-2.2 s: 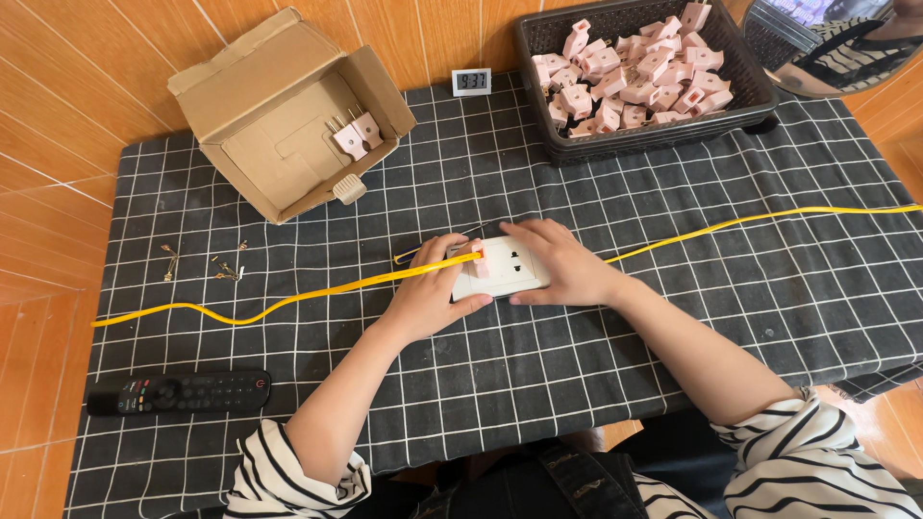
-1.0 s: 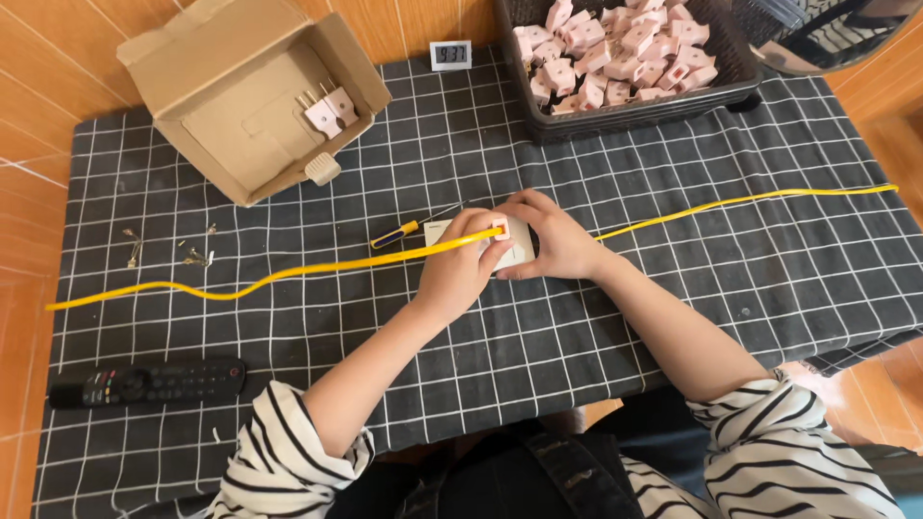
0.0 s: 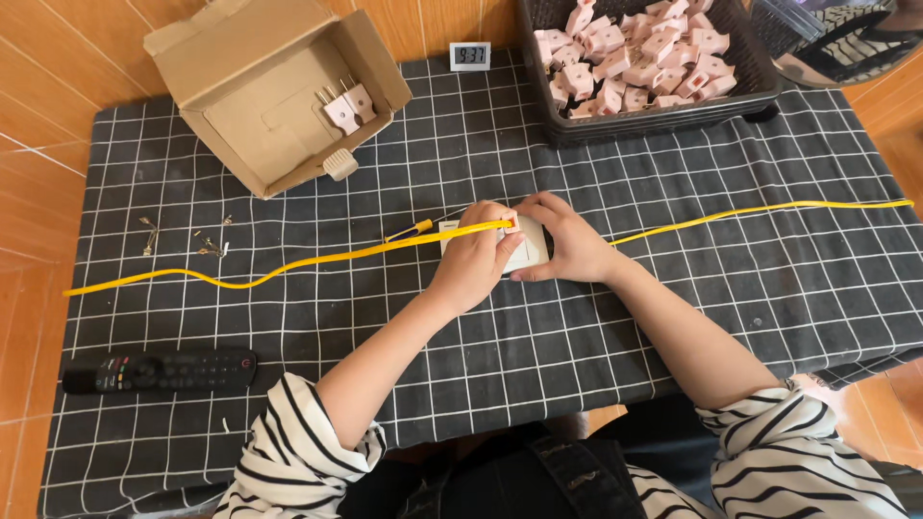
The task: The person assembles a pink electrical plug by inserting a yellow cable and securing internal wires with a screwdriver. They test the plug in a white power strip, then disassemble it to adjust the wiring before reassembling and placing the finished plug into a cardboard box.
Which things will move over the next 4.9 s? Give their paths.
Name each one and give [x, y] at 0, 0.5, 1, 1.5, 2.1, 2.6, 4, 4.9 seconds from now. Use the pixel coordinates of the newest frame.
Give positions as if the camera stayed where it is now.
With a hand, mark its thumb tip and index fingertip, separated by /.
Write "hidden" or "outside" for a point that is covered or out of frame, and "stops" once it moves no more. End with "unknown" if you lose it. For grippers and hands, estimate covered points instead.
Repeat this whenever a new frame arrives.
white power strip: [498, 242] [523, 245] [493, 249] stops
left hand: [521, 233]/[512, 222] [520, 237]/[507, 219] [481, 277]/[475, 230] [477, 279]/[467, 225] stops

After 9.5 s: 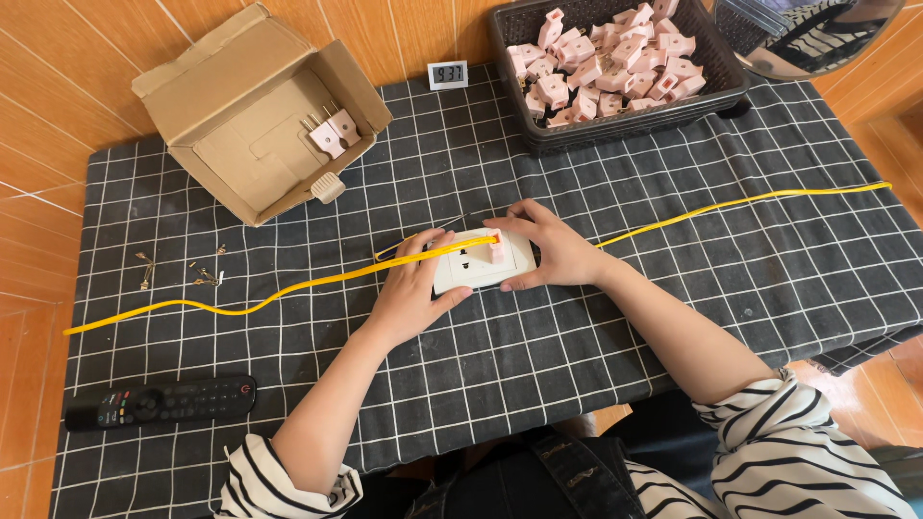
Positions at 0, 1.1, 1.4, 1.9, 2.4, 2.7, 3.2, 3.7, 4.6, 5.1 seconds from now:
white power strip: [483, 259] [482, 259] [483, 259] [483, 258] [482, 259] [482, 258] [484, 265] [584, 215] [647, 209] [647, 209]
pink plug body: [496, 248] [496, 248] [496, 248] [496, 248] [496, 248] [496, 248] [491, 261] [464, 272] [475, 224] [494, 213]
loose yellow cable: [284, 290] [284, 290] [284, 290] [284, 290] [284, 290] [284, 290] [281, 298] [272, 340] [276, 307] [287, 300]
yellow-handled screwdriver: [395, 247] [395, 247] [395, 247] [395, 247] [395, 247] [395, 247] [395, 247] [395, 247] [395, 247] [414, 239]
left hand: [468, 290]/[452, 236] [467, 291]/[452, 238] [468, 291]/[453, 237] [468, 291]/[451, 233] [467, 290]/[453, 235] [468, 291]/[453, 238] [486, 292]/[469, 236] [465, 289]/[457, 261] [425, 257]/[455, 228] [395, 246]/[400, 234]
right hand: [502, 291]/[488, 223] [502, 292]/[486, 221] [501, 291]/[486, 221] [501, 291]/[487, 222] [501, 291]/[486, 222] [501, 291]/[486, 219] [497, 302]/[487, 232] [589, 267]/[606, 196] [473, 226]/[448, 235] [501, 213]/[476, 209]

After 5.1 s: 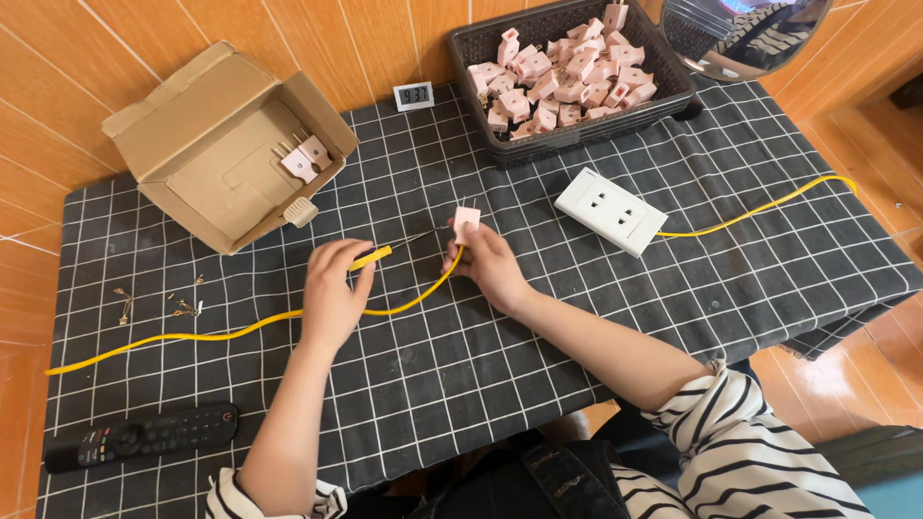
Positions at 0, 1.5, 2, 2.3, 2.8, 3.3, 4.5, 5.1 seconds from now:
pink plug body: [466, 223] [455, 220] [454, 226] [452, 236] [457, 231] [452, 235] stops
left hand: [371, 261]/[375, 249] [401, 274]/[404, 254] [394, 267]/[391, 265] [370, 255]/[375, 259] [390, 267]/[390, 244] [375, 254]/[383, 264] [379, 259]/[384, 256] [380, 262]/[384, 255]
right hand: [473, 223]/[449, 221] [440, 236]/[438, 225] [442, 243]/[442, 235] [440, 248]/[441, 239] [446, 246]/[450, 228] [444, 251]/[445, 229] stops

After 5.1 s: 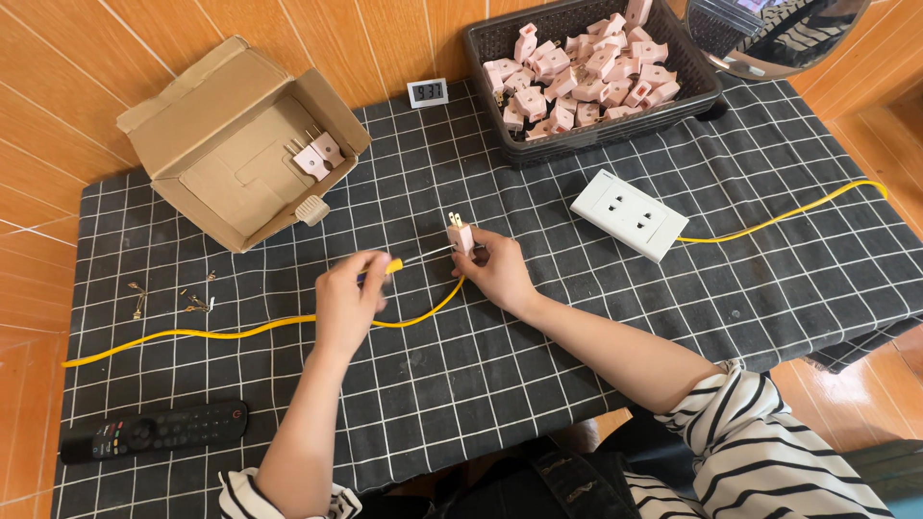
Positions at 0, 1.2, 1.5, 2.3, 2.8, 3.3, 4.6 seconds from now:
pink plug body: [461, 238] [446, 251] [451, 231] [486, 221] hidden hidden hidden
pink plug cover half: hidden [434, 263] [426, 258] [405, 247] stops
yellow-handled screwdriver: [394, 265] [356, 259] [356, 259] [356, 259] [359, 253] [372, 257] [376, 263]
left hand: [388, 262]/[393, 255] [446, 281]/[431, 237] [423, 268]/[415, 235] [434, 276]/[432, 269] [365, 263]/[367, 235] [389, 259]/[387, 246] [372, 256]/[382, 255]
right hand: [454, 253]/[456, 231] [437, 254]/[425, 244] [453, 241]/[436, 218] [487, 207]/[487, 191] [464, 216]/[462, 212] [462, 223]/[459, 217] [460, 233]/[459, 227]

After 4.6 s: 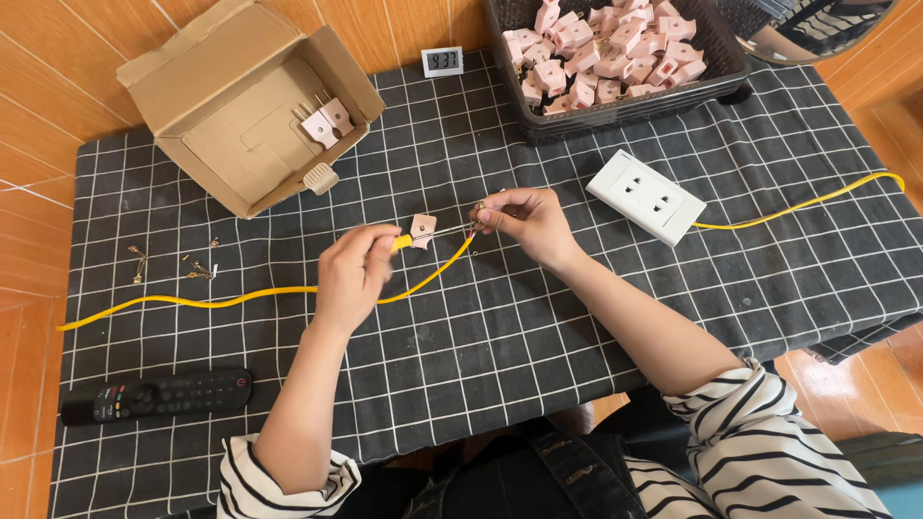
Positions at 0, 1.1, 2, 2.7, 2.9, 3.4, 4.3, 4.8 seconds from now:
yellow-handled screwdriver: [401, 242] [439, 269] [429, 267] [435, 274] [436, 279] [443, 277] [389, 250] [391, 251]
brass plug prong: [477, 215] [476, 207] [453, 218] stops
left hand: [386, 235]/[397, 235] [447, 268]/[447, 255] [444, 260]/[438, 254] [448, 269]/[445, 260] [450, 273]/[449, 265] [448, 291]/[453, 266] [394, 256]/[400, 245] [396, 258]/[402, 246]
right hand: [476, 216]/[475, 209] [471, 210]/[469, 206] [457, 241]/[455, 235] [473, 215]/[455, 213] [471, 219]/[457, 217] [471, 221]/[460, 223] [474, 214]/[466, 217] [473, 215]/[467, 216]

